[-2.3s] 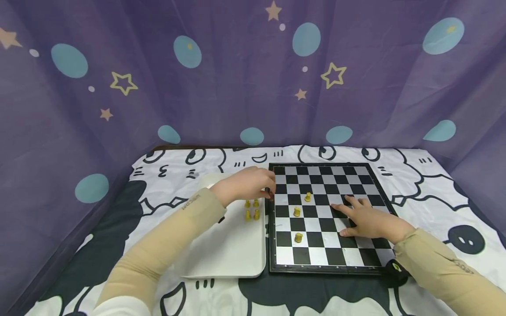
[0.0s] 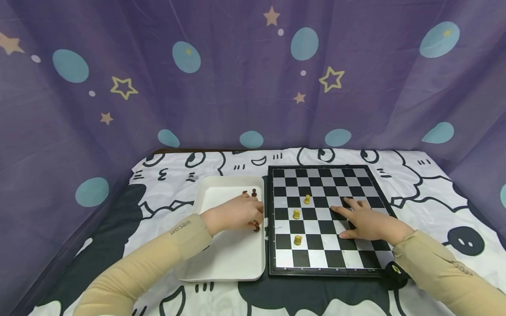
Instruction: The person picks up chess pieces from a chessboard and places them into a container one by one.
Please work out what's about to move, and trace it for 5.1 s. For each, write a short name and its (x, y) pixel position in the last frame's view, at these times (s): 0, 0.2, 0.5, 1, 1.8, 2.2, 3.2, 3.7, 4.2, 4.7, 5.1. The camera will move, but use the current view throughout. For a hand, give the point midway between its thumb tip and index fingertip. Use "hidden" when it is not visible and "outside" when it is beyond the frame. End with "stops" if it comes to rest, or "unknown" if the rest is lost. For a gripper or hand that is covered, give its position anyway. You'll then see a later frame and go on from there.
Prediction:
left hand: (250, 230) (250, 230) (250, 229) (248, 226) (255, 217) (269, 214) (290, 209) (293, 212) stops

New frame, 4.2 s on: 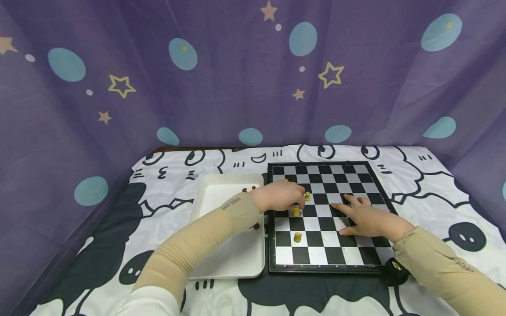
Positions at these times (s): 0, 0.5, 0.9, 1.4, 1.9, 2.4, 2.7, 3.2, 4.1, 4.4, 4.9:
yellow chess piece: (296, 212) (296, 212) (296, 211) (294, 208) (286, 207) (273, 207) (264, 209) (251, 220) (243, 229) stops
left hand: (292, 213) (291, 213) (290, 212) (289, 210) (280, 209) (265, 209) (255, 213) (244, 224) (235, 232) stops

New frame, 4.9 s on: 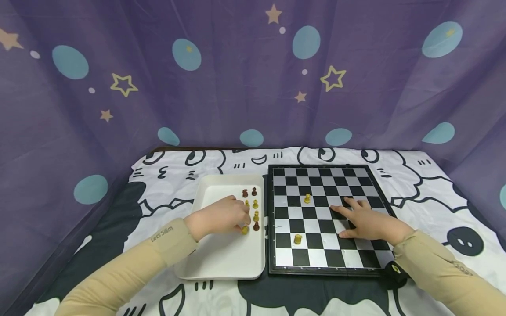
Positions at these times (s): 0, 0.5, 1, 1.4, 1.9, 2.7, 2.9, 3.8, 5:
left hand: (236, 232) (241, 227) (250, 223) (264, 220) (279, 222) (292, 234) (292, 235) (294, 240) (289, 233)

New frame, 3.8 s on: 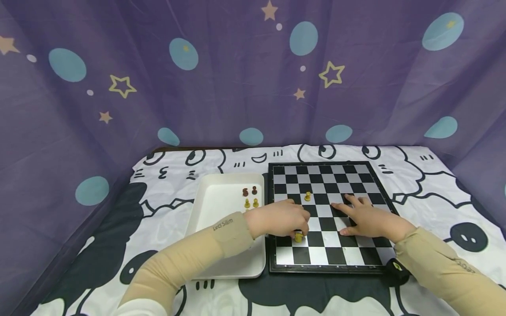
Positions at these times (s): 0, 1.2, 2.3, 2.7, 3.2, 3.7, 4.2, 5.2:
yellow chess piece: (298, 236) (294, 229) (260, 210) (244, 200) (239, 196) stops
left hand: (294, 238) (289, 232) (253, 213) (239, 205) (235, 200) (232, 197) (231, 196) (229, 193)

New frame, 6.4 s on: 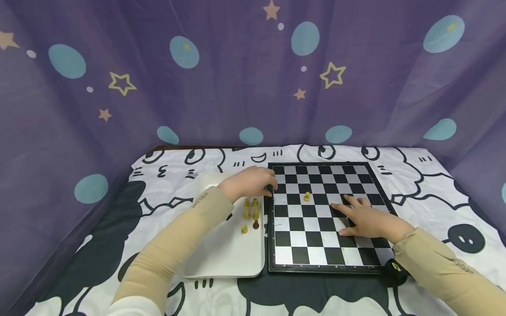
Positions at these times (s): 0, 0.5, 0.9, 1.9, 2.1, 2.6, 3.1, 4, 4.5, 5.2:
yellow chess pawn: (307, 197) (307, 197) (307, 197) (307, 197) (307, 197) (306, 195) (302, 196) (288, 200) (275, 192) (249, 195)
left hand: (267, 194) (287, 193) (299, 193) (302, 196) (302, 196) (302, 197) (297, 197) (282, 203) (269, 195) (243, 198)

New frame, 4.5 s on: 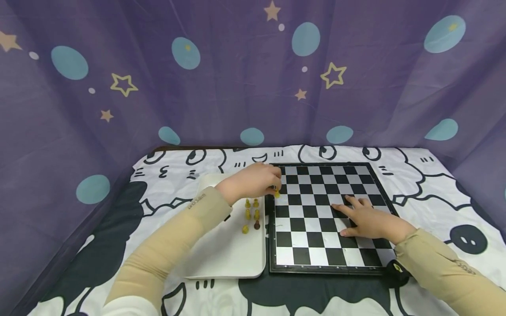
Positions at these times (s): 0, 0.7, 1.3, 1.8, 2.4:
yellow chess pawn: (276, 192) (250, 196) (241, 207) (238, 209) (237, 210)
left hand: (270, 195) (244, 198) (234, 209) stops

